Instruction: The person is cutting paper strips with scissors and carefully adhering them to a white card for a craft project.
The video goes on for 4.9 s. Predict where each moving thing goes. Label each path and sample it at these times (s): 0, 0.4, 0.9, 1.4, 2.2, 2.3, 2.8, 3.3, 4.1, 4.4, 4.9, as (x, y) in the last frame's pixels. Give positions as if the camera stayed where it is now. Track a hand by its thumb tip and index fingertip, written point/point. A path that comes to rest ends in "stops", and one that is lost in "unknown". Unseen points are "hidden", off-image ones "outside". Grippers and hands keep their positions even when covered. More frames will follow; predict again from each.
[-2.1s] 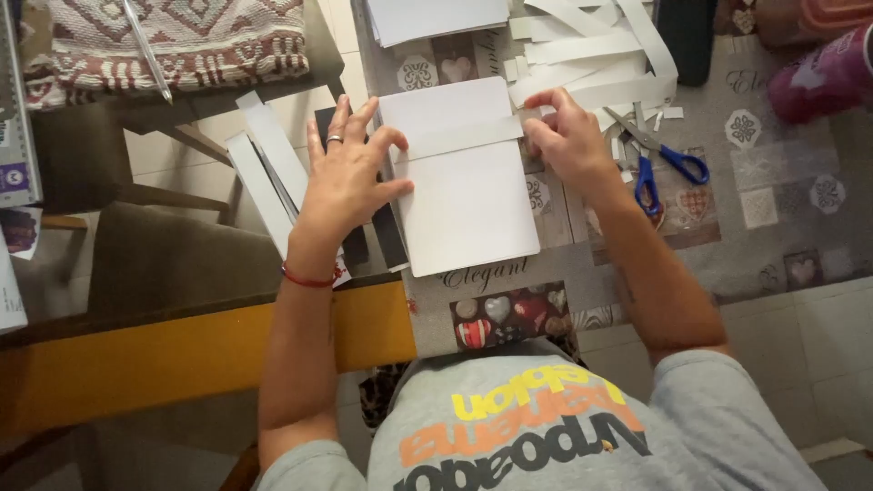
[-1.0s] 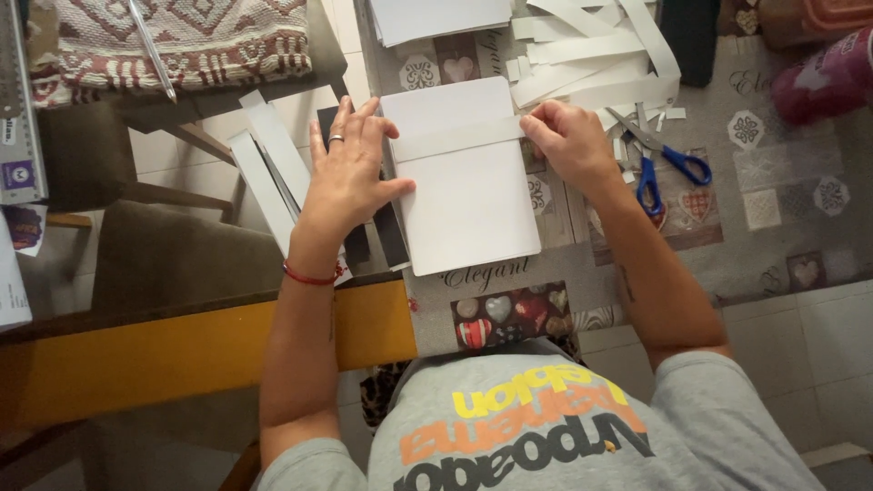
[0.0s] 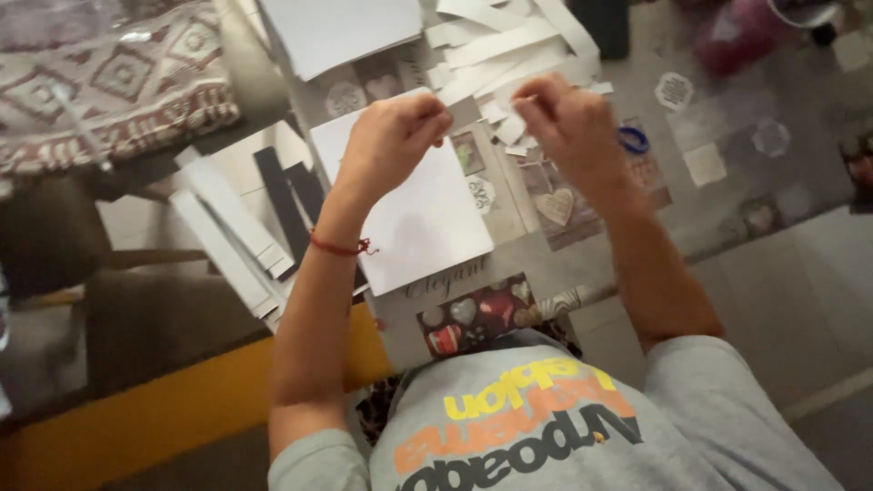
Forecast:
black adhesive strip with white backing: (450, 115) (477, 109) (493, 113) (502, 108) (512, 96) (510, 96) (514, 97) (518, 94) (435, 138) (406, 138) (362, 77)
blue-handled scissors: (630, 139) (590, 139) (609, 152) (620, 156) (549, 162) (548, 162) (549, 166) (561, 162) (571, 137) (576, 125) (576, 125)
left hand: (444, 115)/(436, 139) (467, 107)/(456, 126) (487, 115)/(483, 124) (498, 113)/(491, 124) (520, 123)/(510, 133) (520, 124)/(510, 133) (522, 119)/(511, 132) (526, 122)/(513, 134) (436, 109)/(435, 86) (386, 112)/(382, 100) (378, 104)/(373, 58)
right hand: (520, 102)/(519, 103) (609, 178)/(622, 132) (634, 187)/(644, 169) (602, 197)/(614, 176) (531, 214)/(537, 190) (532, 212)/(537, 189) (532, 214)/(539, 200) (534, 197)/(547, 193) (499, 96)/(500, 58) (381, 84)/(381, 81) (361, 74)/(368, 65)

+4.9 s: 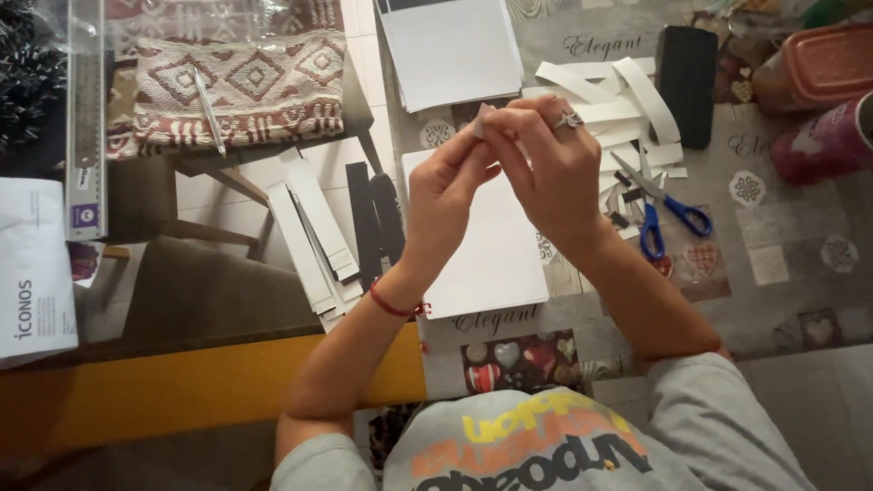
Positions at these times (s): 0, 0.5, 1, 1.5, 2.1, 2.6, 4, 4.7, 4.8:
black adhesive strip with white backing: (483, 125) (493, 126) hidden hidden hidden hidden hidden (550, 179) (549, 179)
left hand: (488, 149)/(493, 111) (498, 173)/(491, 111) (498, 174)/(499, 112) (504, 170)/(503, 119) (499, 172)/(495, 114) (503, 171)/(497, 111) (507, 175)/(496, 112) (508, 166)/(526, 135) (509, 166)/(526, 136)
right hand: (485, 124)/(494, 117) (493, 130)/(494, 118) (494, 129)/(496, 123) (497, 128)/(496, 124) (497, 128)/(497, 122) (498, 126)/(500, 120) (499, 128)/(503, 124) (643, 68)/(732, 23) (646, 69)/(727, 33)

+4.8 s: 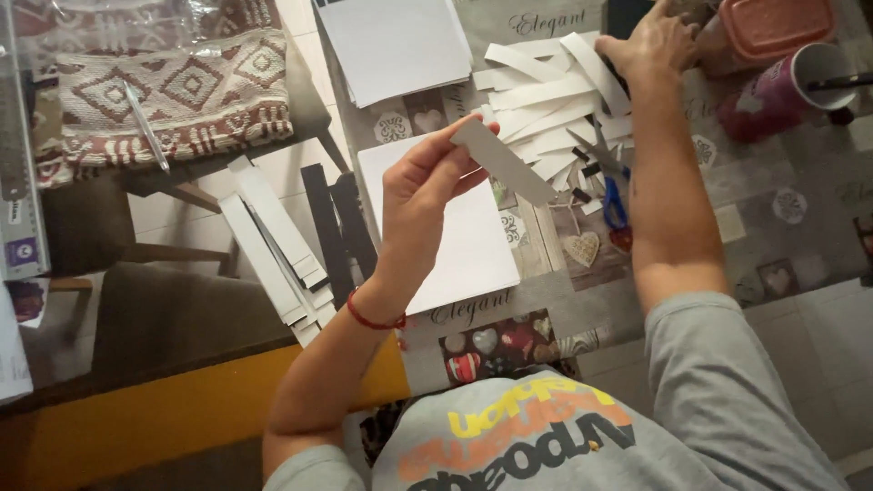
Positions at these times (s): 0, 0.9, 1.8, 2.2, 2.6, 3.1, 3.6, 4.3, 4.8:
left hand: (463, 153)/(477, 120) (470, 151)/(484, 121) (470, 147)/(483, 119) (458, 149)/(459, 108) (479, 160)/(469, 105) (475, 165)/(463, 107) (483, 173)/(469, 110) stops
right hand: (596, 42)/outside (611, 45)/outside (577, 34)/outside (458, 127)/(462, 108) (470, 120)/(479, 111) (473, 123)/(473, 112) (477, 120)/(480, 115) stops

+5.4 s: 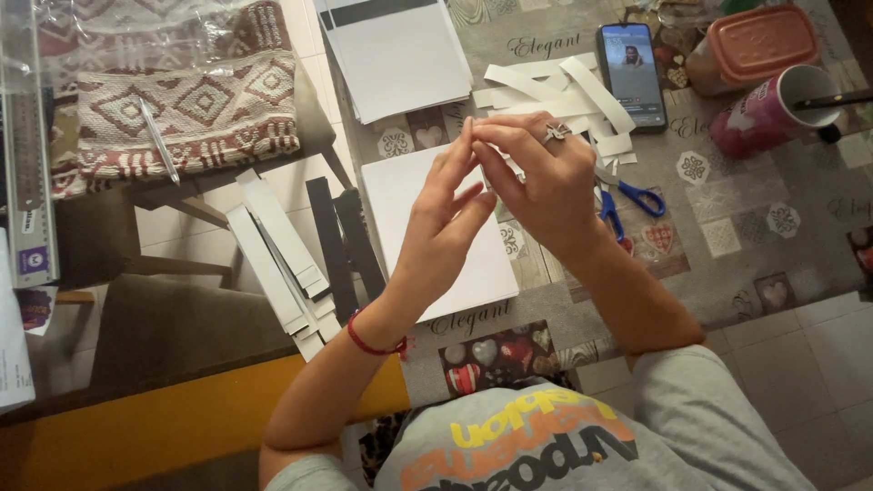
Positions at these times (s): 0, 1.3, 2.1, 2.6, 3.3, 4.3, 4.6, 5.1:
black adhesive strip with white backing: hidden hidden hidden hidden (449, 114) (438, 245) (450, 210) (446, 225)
left hand: (489, 196)/(470, 121) (496, 210)/(473, 123) (497, 212)/(473, 122) (483, 184)/(481, 138) (378, 145)/(383, 149) (388, 207)/(394, 200) (400, 219)/(408, 210) (409, 238)/(421, 223)
right hand: (475, 140)/(476, 130) (479, 144)/(478, 128) (480, 144)/(480, 130) (486, 157)/(488, 161) (610, 49)/(621, 72) (474, 203)/(457, 217) (482, 191)/(464, 207) (481, 208)/(460, 211)

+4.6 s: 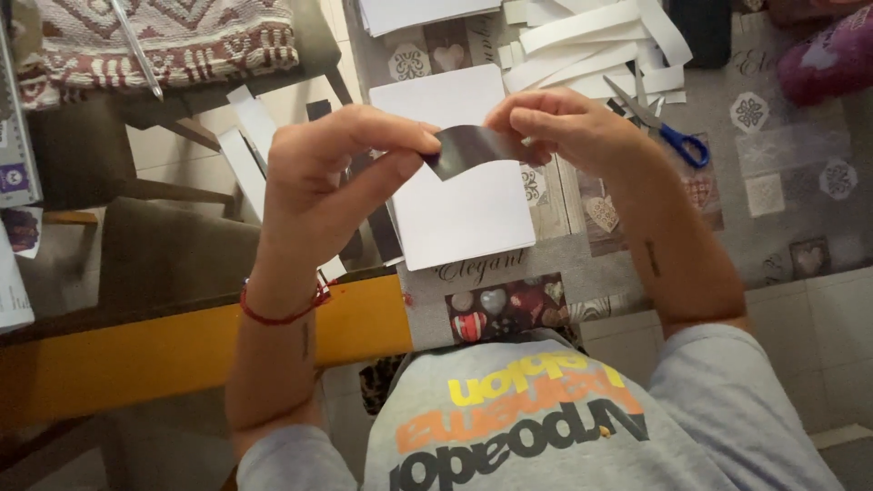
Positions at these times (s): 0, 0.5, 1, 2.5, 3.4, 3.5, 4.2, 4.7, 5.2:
black adhesive strip with white backing: (475, 146) (468, 164) (450, 139) (449, 124) stops
left hand: (417, 153)/(428, 144) (427, 178)/(442, 160) (384, 134)/(389, 120) (397, 120)/(386, 106) stops
right hand: (511, 126)/(487, 145) (506, 146)/(482, 149) (524, 120)/(525, 123) (503, 100)/(515, 107) stops

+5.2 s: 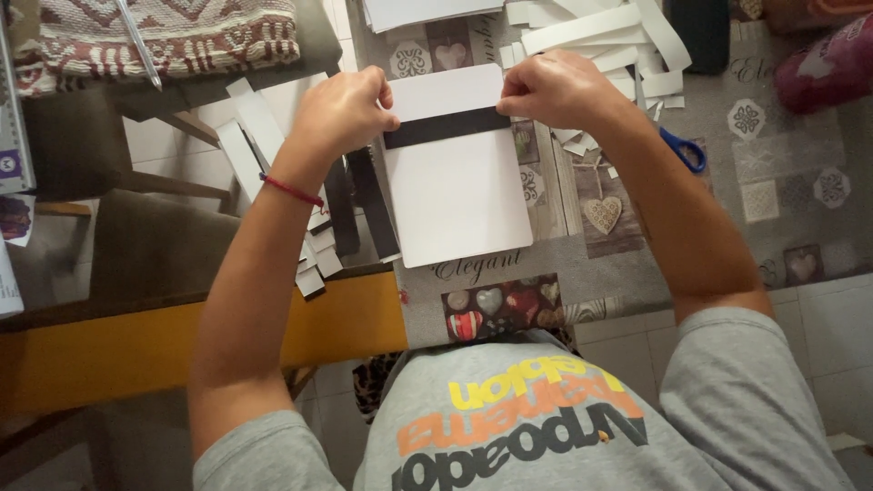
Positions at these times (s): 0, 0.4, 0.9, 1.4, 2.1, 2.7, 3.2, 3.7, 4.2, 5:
black adhesive strip with white backing: (447, 127) (447, 127) (448, 128) (429, 133) (443, 132) (449, 147) (444, 148) outside hidden hidden
white card: (453, 165) (453, 165) (453, 165) (453, 165) (453, 165) (457, 174) (453, 166) outside outside (425, 3)
left hand: (394, 119)/(384, 112) (394, 121)/(382, 113) (394, 120)/(383, 108) (406, 138)/(409, 109) (425, 186)/(396, 131) (354, 155)/(357, 123) (342, 153)/(343, 126) (326, 150)/(325, 120) (322, 149)/(314, 116) (204, 125)/(198, 94)
right hand: (500, 106)/(513, 113) (499, 106)/(512, 109) (497, 110)/(513, 114) (434, 164)/(432, 107) (461, 220)/(482, 134) (479, 276)/(468, 227) (486, 250)/(482, 248) outside (425, 14)/(408, 18) (327, 133)/(321, 85)

